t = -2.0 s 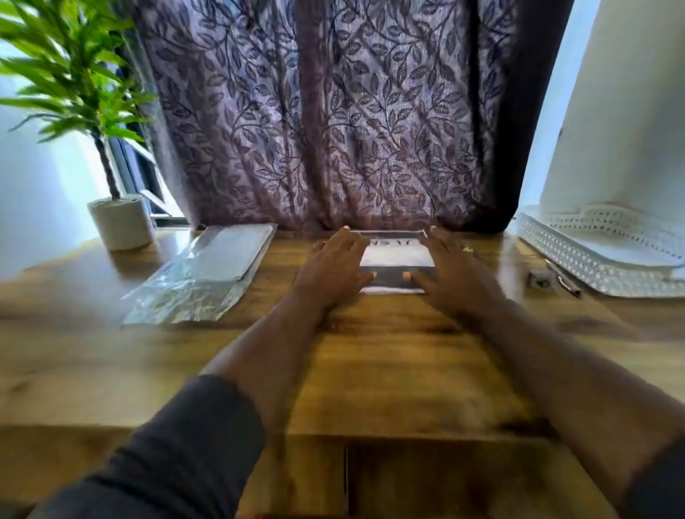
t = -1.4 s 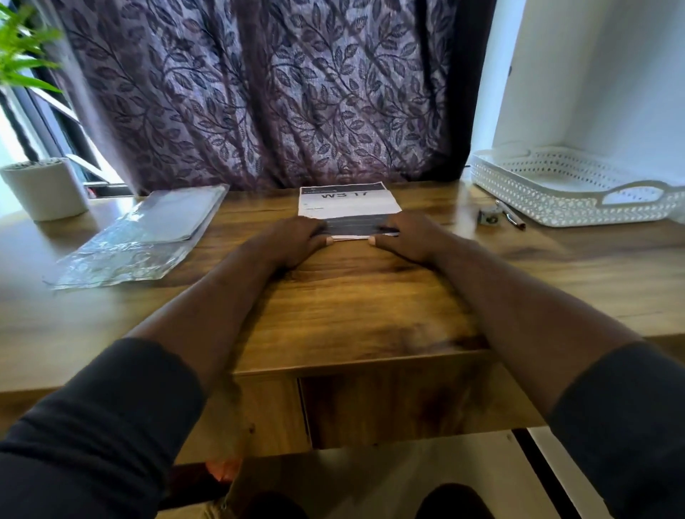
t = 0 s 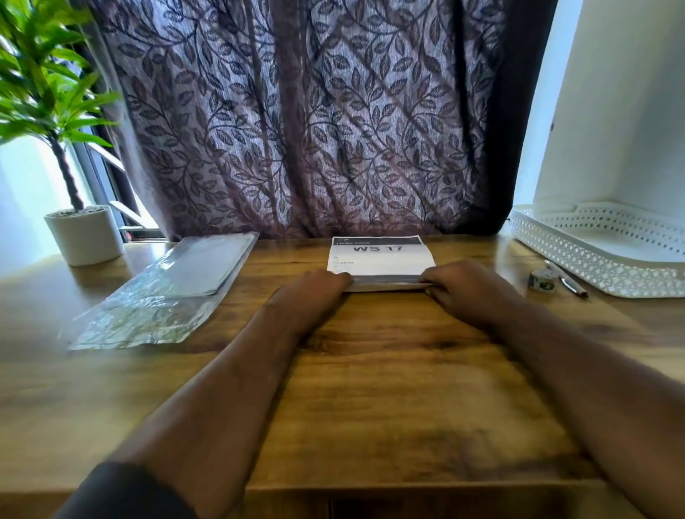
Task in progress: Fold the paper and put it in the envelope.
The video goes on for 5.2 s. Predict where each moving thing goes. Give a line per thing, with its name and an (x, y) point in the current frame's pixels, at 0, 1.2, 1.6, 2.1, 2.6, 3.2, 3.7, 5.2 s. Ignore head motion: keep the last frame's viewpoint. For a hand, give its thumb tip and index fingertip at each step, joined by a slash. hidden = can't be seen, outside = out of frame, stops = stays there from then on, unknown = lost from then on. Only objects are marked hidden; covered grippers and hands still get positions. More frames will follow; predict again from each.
black-and-white WS 17 sheet: (382, 263) (391, 325) (395, 325) (395, 326) (399, 326) (399, 324) (396, 319) (391, 295)
left hand: (346, 290)/(348, 284) (335, 273)/(323, 264) (345, 279)/(324, 256) (350, 290)/(331, 255) (353, 294)/(339, 269) (353, 295)/(340, 270) (352, 293)/(324, 253) (332, 247)/(336, 238)
right hand: (428, 287)/(423, 286) (454, 380)/(441, 349) (417, 286)/(438, 267) (422, 270)/(441, 276) (416, 271)/(427, 267) (417, 273)/(421, 266) (428, 265)/(433, 237) (433, 246)/(426, 227)

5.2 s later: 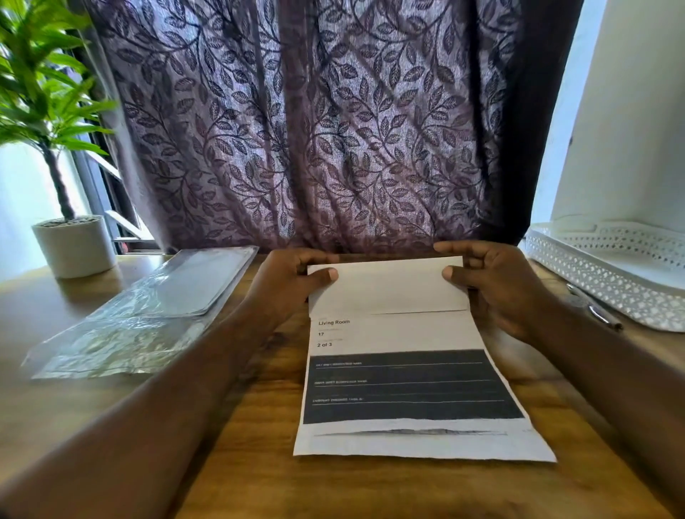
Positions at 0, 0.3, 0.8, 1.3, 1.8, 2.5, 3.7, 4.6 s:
black-and-white WS 17 sheet: (396, 326) (397, 328) (393, 330) (373, 322) (381, 321) (393, 285) (391, 313) (362, 307)
left hand: (332, 271)/(336, 260) (351, 267)/(352, 266) (341, 263)/(346, 261) (341, 260)/(354, 244) (352, 251)/(353, 251) (327, 250)/(332, 238) (370, 269)/(377, 264) (384, 265)/(387, 257)
right hand: (443, 273)/(436, 251) (411, 260)/(403, 252) (422, 271)/(418, 272) (421, 264)/(421, 262) (430, 254)/(431, 252) (452, 256)/(446, 238) (383, 273)/(385, 282) (400, 260)/(400, 259)

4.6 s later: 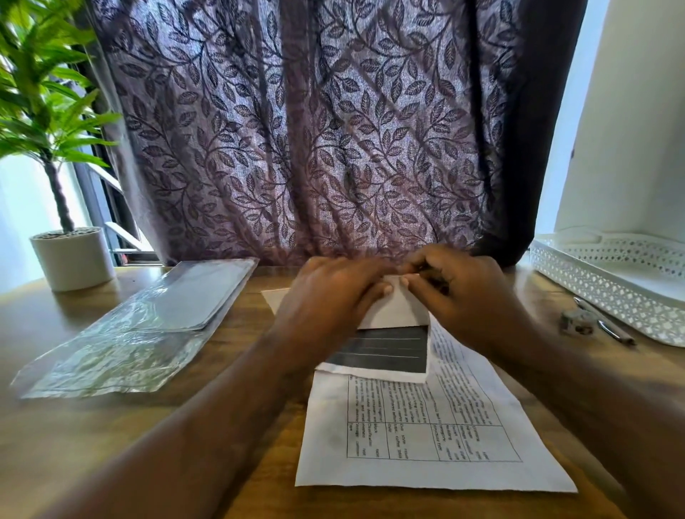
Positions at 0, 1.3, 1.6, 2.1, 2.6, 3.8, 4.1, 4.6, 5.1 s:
black-and-white WS 17 sheet: (366, 323) (399, 297) (383, 264) (395, 271) (437, 244) (371, 242) (340, 250) (388, 254) (398, 320)
left hand: (389, 281)/(392, 272) (333, 282)/(344, 268) (317, 274)/(330, 262) (332, 259)/(345, 266) (369, 269)/(373, 254) (357, 258)/(365, 248) (378, 278)/(375, 256) (307, 246)/(316, 243) (333, 309)/(332, 294)
right hand: (405, 275)/(404, 274) (462, 264)/(450, 258) (449, 294)/(433, 274) (454, 271)/(446, 263) (436, 268)/(415, 258) (434, 273)/(421, 260) (406, 286)/(397, 263) (447, 284)/(434, 263) (457, 316)/(455, 323)

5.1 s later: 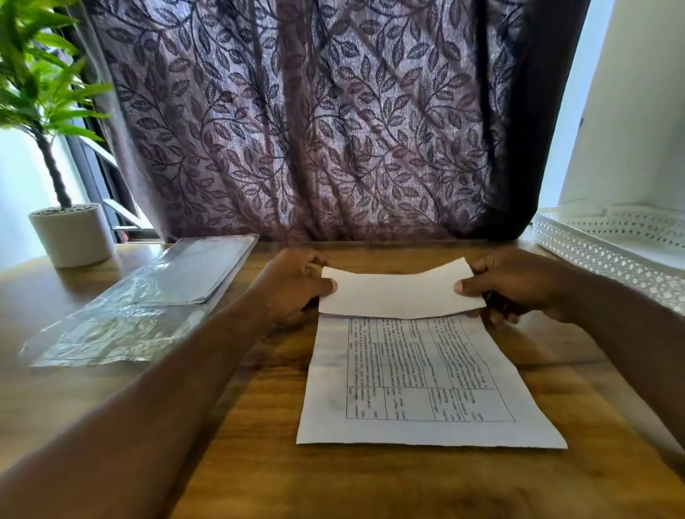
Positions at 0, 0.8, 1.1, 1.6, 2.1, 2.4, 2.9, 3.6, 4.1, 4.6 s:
white envelope: (197, 272) (197, 272) (197, 272) (197, 272) (197, 272) (187, 273) (169, 276) (172, 229) (344, 201) (329, 318)
clear plastic envelope bag: (152, 302) (152, 302) (152, 302) (130, 302) (143, 293) (148, 296) (141, 295) (162, 309) (152, 303) (152, 303)
left hand: (334, 283)/(333, 268) (322, 302)/(321, 299) (156, 326)/(152, 324) (70, 357)/(82, 355) (66, 351)/(84, 347) (63, 352)/(78, 350) (52, 348)/(70, 353) (57, 353)/(74, 350) (172, 248)/(188, 285) (331, 258)/(337, 252)
right hand: (458, 288)/(455, 295) (356, 284)/(374, 291) (195, 334)/(184, 327) (110, 344)/(118, 343) (129, 315)/(135, 309) (107, 327)/(129, 324) (80, 326)/(85, 322) (99, 134)/(100, 132) (398, 118)/(395, 105) (401, 261)/(396, 250)

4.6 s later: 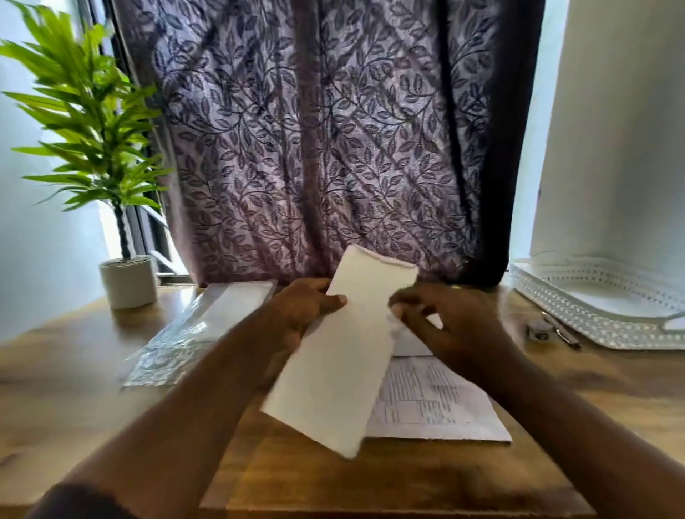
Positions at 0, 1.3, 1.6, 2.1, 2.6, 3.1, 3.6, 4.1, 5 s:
white envelope: (342, 348) (335, 363) (335, 368) (330, 375) (329, 374) (332, 366) (319, 351) (343, 315) (326, 310)
left hand: (346, 301)/(350, 296) (369, 305)/(364, 310) (372, 302)/(368, 310) (373, 307)/(375, 309) (370, 300)/(369, 307) (374, 296)/(368, 303) (387, 298)/(379, 282) (385, 355)/(395, 270) (362, 343)/(360, 265)
right hand: (394, 305)/(391, 297) (411, 318)/(413, 296) (412, 308)/(419, 298) (390, 322)/(396, 316) (408, 315)/(407, 308) (399, 310)/(399, 310) (397, 307)/(382, 313) (416, 279)/(398, 280) (428, 357)/(432, 330)

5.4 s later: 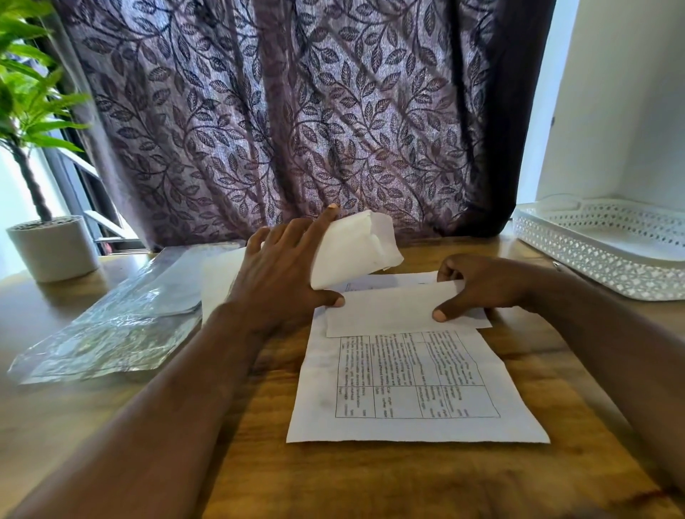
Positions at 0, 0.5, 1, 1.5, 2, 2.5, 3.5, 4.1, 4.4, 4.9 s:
black-and-white WS 17 sheet: (405, 309) (408, 309) (470, 204) (440, 222) hidden hidden hidden hidden hidden hidden
white envelope: (302, 273) (303, 280) (295, 269) (297, 269) (328, 260) (328, 266) (349, 265) (380, 287) (375, 285) (470, 346)
sheet with printed table: (402, 353) (402, 353) (402, 353) (402, 353) (402, 353) (402, 353) (402, 353) (402, 353) (402, 353) (424, 389)
left hand: (345, 303)/(326, 208) (351, 309)/(329, 213) (346, 298)/(310, 204) (355, 301)/(321, 206) (378, 291)/(342, 197) (383, 298)/(354, 206) (358, 240)/(327, 191) (357, 261)/(363, 248) (354, 249)/(358, 241) (357, 327)/(333, 274)
right hand: (434, 317)/(438, 286) (444, 308)/(432, 282) (514, 191)/(517, 180) (496, 196)/(491, 183) (450, 211)/(436, 216) (409, 249)/(396, 240) (411, 253)/(414, 224) (450, 222)/(451, 206) (439, 232)/(431, 223) (437, 275)/(428, 272)

